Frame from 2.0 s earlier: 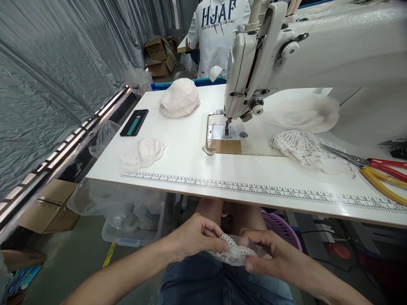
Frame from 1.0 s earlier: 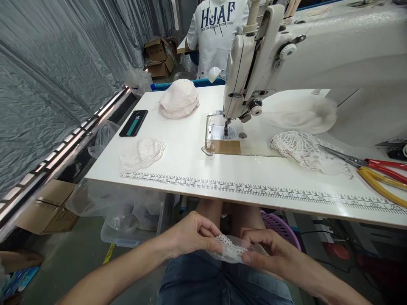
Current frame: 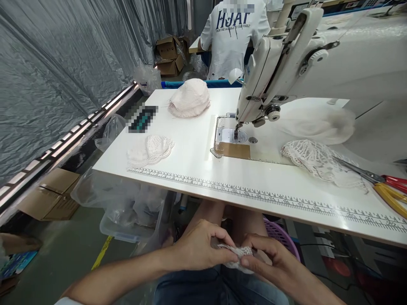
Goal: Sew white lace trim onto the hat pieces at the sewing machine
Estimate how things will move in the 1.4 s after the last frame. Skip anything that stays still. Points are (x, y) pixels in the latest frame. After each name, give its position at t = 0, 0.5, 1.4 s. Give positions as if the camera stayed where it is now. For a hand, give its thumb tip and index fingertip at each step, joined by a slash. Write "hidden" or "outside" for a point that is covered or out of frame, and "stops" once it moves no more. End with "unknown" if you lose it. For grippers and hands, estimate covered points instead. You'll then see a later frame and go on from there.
white lace piece with sheer mesh: (238, 257) (239, 249) (225, 242)
left hand: (239, 259)/(239, 256) (244, 255)/(237, 252) (238, 269)/(237, 266)
right hand: (239, 258)/(248, 269) (242, 251)/(247, 261) (258, 254)/(246, 255)

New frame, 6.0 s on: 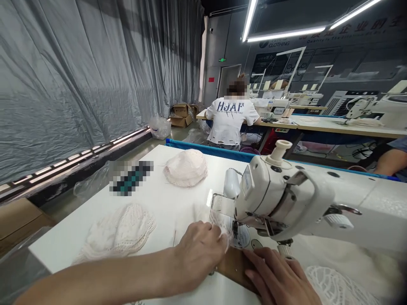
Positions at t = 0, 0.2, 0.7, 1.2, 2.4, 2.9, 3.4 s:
white lace piece with sheer mesh: (219, 230) (194, 274) outside hidden hidden outside outside
left hand: (219, 242)/(220, 241) (222, 246)/(220, 234) (209, 277)/(206, 277) unknown
right hand: (255, 267)/(245, 249) (251, 273)/(244, 252) outside/(209, 280) unknown

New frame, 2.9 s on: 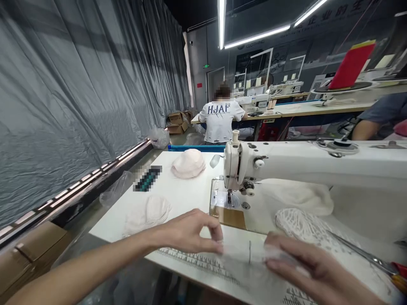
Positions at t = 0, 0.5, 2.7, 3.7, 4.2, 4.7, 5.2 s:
white lace piece with sheer mesh: (245, 261) (244, 237) (227, 203) (230, 292) outside outside outside
left hand: (228, 260)/(221, 251) (229, 222)/(231, 229) (220, 201)/(223, 205) (235, 296)/(236, 295) outside outside outside
right hand: (262, 262)/(266, 275) (243, 223)/(240, 229) (237, 228)/(236, 211) outside/(263, 297) outside outside outside

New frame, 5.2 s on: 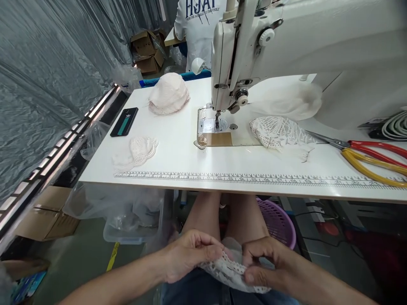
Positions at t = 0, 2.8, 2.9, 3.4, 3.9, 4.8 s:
white lace piece with sheer mesh: (230, 271) (213, 241) (210, 236) (214, 246) (211, 246) (210, 249)
white patterned lace fabric: (282, 136) hidden (236, 248) hidden hidden hidden
left hand: (224, 251)/(231, 255) (225, 230)/(227, 225) (222, 229)/(228, 235) (222, 243)/(227, 241) (221, 244)/(222, 238) (208, 254)/(210, 249)

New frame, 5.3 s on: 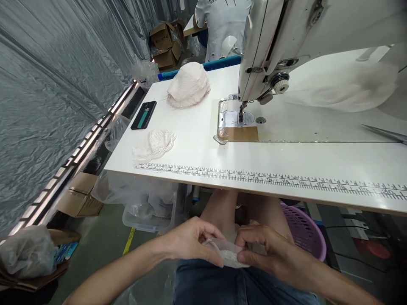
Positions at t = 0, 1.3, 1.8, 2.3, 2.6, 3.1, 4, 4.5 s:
white lace piece with sheer mesh: (229, 253) (232, 257) (237, 258) (238, 262) (237, 258) (233, 255) (237, 257) (235, 259)
left hand: (228, 266)/(228, 254) (232, 265)/(221, 256) (236, 272)/(234, 256) (232, 265)/(233, 257) (227, 259)/(227, 254) (224, 257)/(221, 254) (228, 266)/(229, 258) (238, 268)/(237, 260)
right hand: (237, 252)/(239, 260) (243, 263)/(253, 273) (240, 260)/(251, 271) (255, 268)/(258, 274) (276, 287)/(262, 267) (265, 270)/(262, 262) (260, 252)/(273, 266) (238, 267)/(238, 257)

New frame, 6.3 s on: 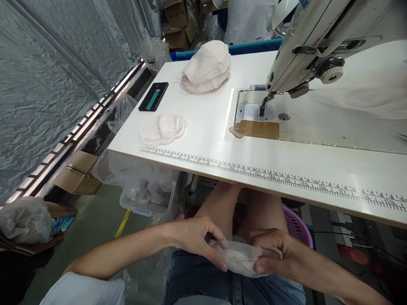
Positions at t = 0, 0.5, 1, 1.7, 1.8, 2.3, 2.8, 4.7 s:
white lace piece with sheer mesh: (240, 258) (242, 258) (241, 257) (237, 254) (239, 254) (241, 254) (238, 251) (308, 180)
left hand: (233, 280)/(231, 264) (239, 278)/(237, 261) (237, 267)/(234, 260) (228, 262)/(228, 253) (235, 270)/(233, 257) (243, 267)/(238, 261) (243, 261)/(237, 257) (347, 145)/(309, 149)
right hand: (252, 269)/(259, 278) (248, 271)/(256, 279) (248, 269)/(256, 277) (249, 272)/(250, 275) (248, 272)/(248, 275) (251, 271)/(255, 275) (243, 260)/(243, 266) (331, 201)/(292, 135)

